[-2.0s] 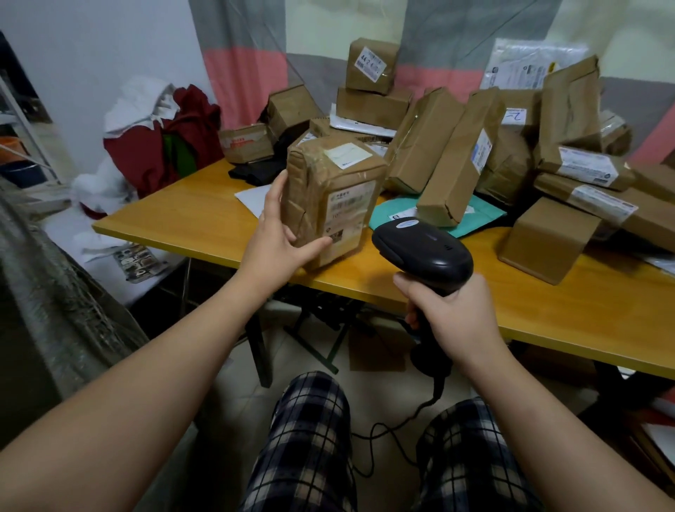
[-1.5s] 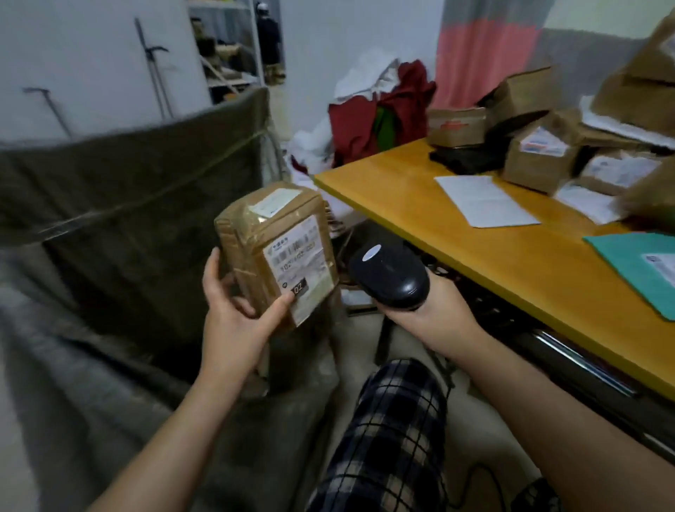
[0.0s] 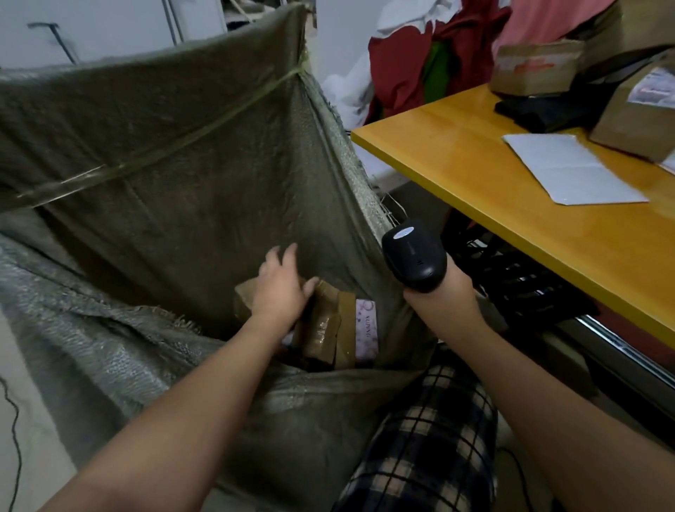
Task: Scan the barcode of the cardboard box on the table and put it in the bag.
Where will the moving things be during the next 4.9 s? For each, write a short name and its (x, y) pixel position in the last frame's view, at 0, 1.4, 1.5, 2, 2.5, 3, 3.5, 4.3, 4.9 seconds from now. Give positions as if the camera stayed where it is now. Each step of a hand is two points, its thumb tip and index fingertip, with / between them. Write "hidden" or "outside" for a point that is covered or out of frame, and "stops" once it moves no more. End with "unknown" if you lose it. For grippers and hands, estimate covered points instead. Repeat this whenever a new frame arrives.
black barcode scanner: (415, 259) outside outside outside outside outside (537, 293) (314, 284) (487, 252)
long narrow cardboard box: hidden outside outside outside outside outside (449, 226) (219, 293) (236, 315)
left hand: (316, 277)/(291, 240) outside outside outside outside outside (375, 306)/(334, 252) (197, 321)/(186, 310) (410, 257)/(408, 225)
right hand: (403, 282)/(414, 251) outside outside outside outside outside (486, 322)/(519, 316) (300, 308)/(316, 295) (454, 267)/(465, 269)

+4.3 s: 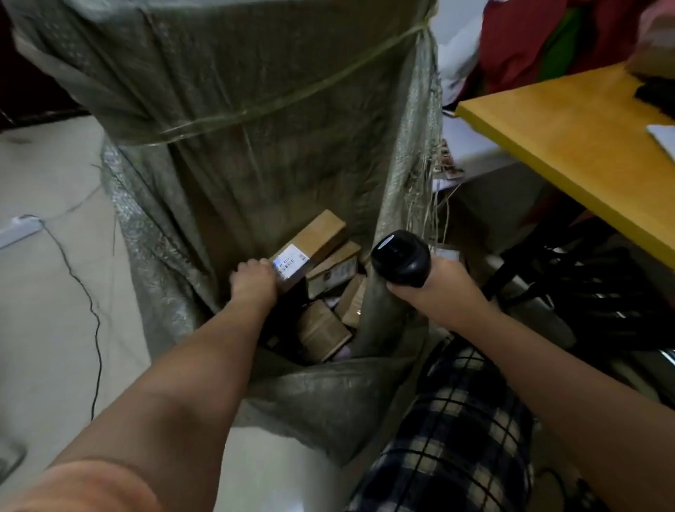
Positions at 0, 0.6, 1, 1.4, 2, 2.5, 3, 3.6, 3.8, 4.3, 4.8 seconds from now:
black barcode scanner: (402, 260) (627, 257) outside outside outside hidden hidden outside outside (428, 229) (427, 230)
long narrow cardboard box: (297, 253) (319, 277) (319, 277) (319, 277) (319, 277) (319, 277) (319, 277) (319, 277) (319, 277) hidden hidden
teal padded mailer: hidden hidden hidden outside hidden hidden hidden hidden hidden (313, 194) (350, 210)
left hand: (272, 276)/(262, 264) (522, 248)/(524, 213) outside outside outside outside outside outside (589, 217)/(599, 221) (271, 237)/(263, 246) (308, 224)/(304, 229)
right hand: (385, 282)/(402, 271) (580, 267)/(590, 271) outside outside outside unknown

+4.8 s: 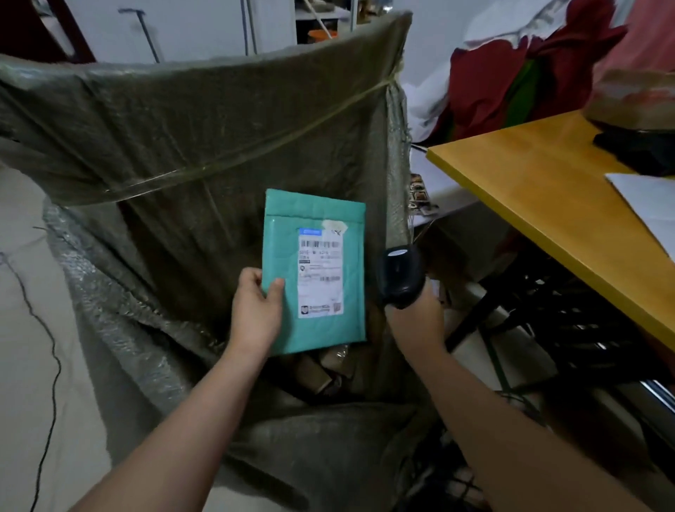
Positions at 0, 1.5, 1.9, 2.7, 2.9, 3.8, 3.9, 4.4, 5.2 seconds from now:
black barcode scanner: (401, 277) outside hidden outside outside outside hidden outside hidden
left hand: (278, 274)/(273, 279) outside outside outside outside outside outside outside outside
right hand: (389, 302)/(402, 282) outside outside outside outside outside outside outside outside

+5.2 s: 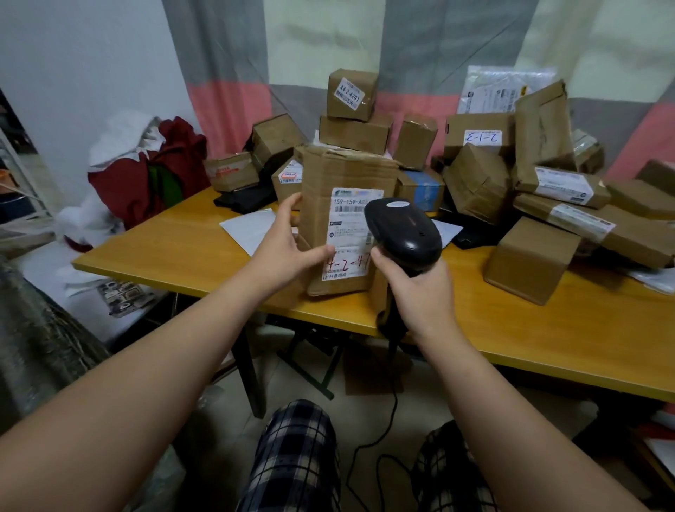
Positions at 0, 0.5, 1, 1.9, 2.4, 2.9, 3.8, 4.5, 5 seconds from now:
black barcode scanner: (403, 241) (390, 251) (370, 256) (86, 389) (142, 373) (145, 319) (311, 266) (466, 271) (412, 252)
cardboard box with red handwriting on label: (346, 220) (323, 220) (308, 213) outside (26, 390) (12, 456) outside hidden hidden
gray poly mailer marked 060: (446, 231) (446, 231) (446, 231) (446, 231) (446, 231) (446, 231) (446, 231) (408, 234) (352, 280)
left hand: (336, 245)/(304, 192) (323, 247)/(285, 199) (315, 241)/(273, 199) outside (60, 414)/(17, 398) (43, 449)/(9, 455) (230, 287)/(226, 274) (413, 265)/(408, 256) (335, 270)/(317, 280)
right hand: (369, 250)/(389, 228) (362, 264)/(374, 248) (342, 276)/(352, 252) (66, 434)/(83, 395) (121, 418)/(135, 371) (137, 364)/(136, 318) (286, 275)/(291, 283) (445, 272)/(439, 291) (388, 253)/(390, 257)

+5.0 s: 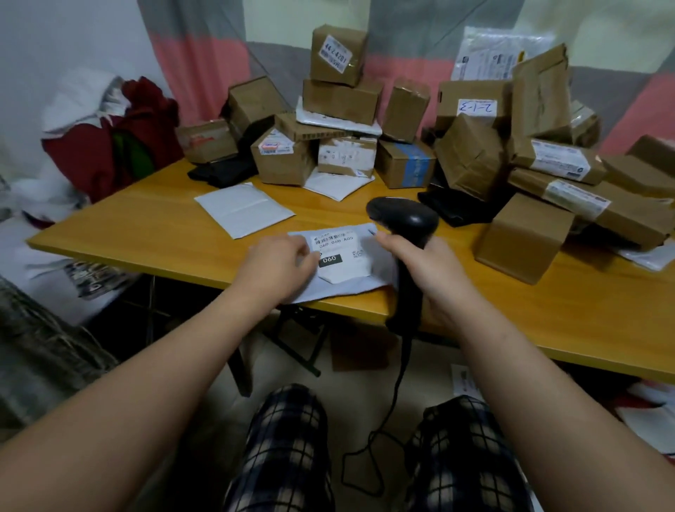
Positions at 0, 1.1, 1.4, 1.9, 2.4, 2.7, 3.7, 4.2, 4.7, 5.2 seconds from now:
black barcode scanner: (404, 230) (401, 218) (396, 219) (383, 213) (372, 226) (375, 229) (21, 362) (17, 418) (116, 331) (334, 238)
gray poly mailer marked 060: (340, 261) (343, 217) (335, 227) (322, 205) (316, 204) (316, 203) outside outside outside hidden
left hand: (321, 249)/(301, 259) (318, 173)/(271, 127) (315, 166)/(307, 133) (319, 153)/(318, 158) (310, 153)/(310, 153) (309, 154)/(304, 156) outside outside (17, 365)/(20, 353) (260, 246)/(251, 226)
right hand: (378, 231)/(380, 235) (370, 238)/(386, 211) (369, 245)/(380, 214) (357, 227)/(368, 229) (350, 239)/(360, 253) (352, 244)/(361, 260) (25, 400)/(15, 353) (19, 447)/(26, 420) (107, 359)/(119, 350) (315, 248)/(321, 247)

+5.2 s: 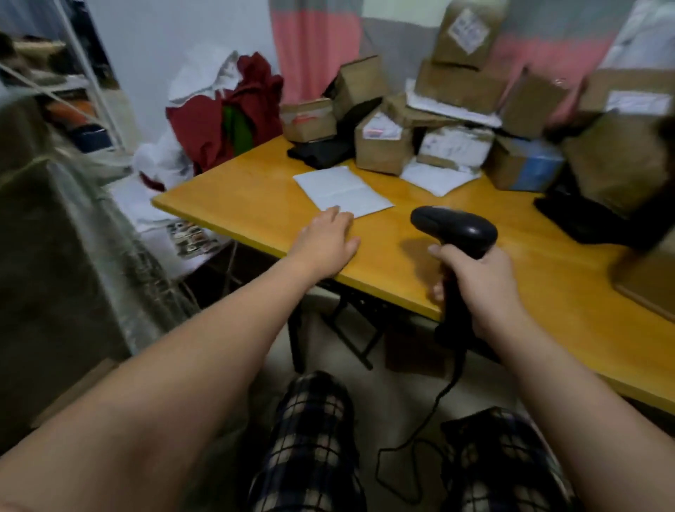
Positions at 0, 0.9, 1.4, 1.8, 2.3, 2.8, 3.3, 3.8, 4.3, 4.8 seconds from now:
black barcode scanner: (456, 240) (488, 262) (485, 263) (496, 253) (504, 256) (504, 212) (513, 211) (479, 219) (179, 317) (159, 358)
white bubble mailer: (342, 191) (388, 224) (399, 213) (402, 256) (397, 264) (409, 182) (417, 188) (394, 178) outside (91, 401)
left hand: (359, 235)/(351, 213) (370, 241)/(370, 235) (351, 215)/(345, 211) (395, 227)/(383, 183) (394, 239)/(381, 241) (379, 201)/(377, 203) (386, 202)/(383, 201) (364, 202)/(362, 204) outside (70, 412)/(62, 417)
right hand: (430, 248)/(438, 248) (459, 275)/(465, 272) (458, 276)/(458, 280) (466, 252)/(465, 263) (477, 254)/(475, 274) (472, 228)/(481, 229) (482, 226)/(488, 238) (447, 239)/(457, 250) (167, 351)/(182, 321) (145, 388)/(167, 355)

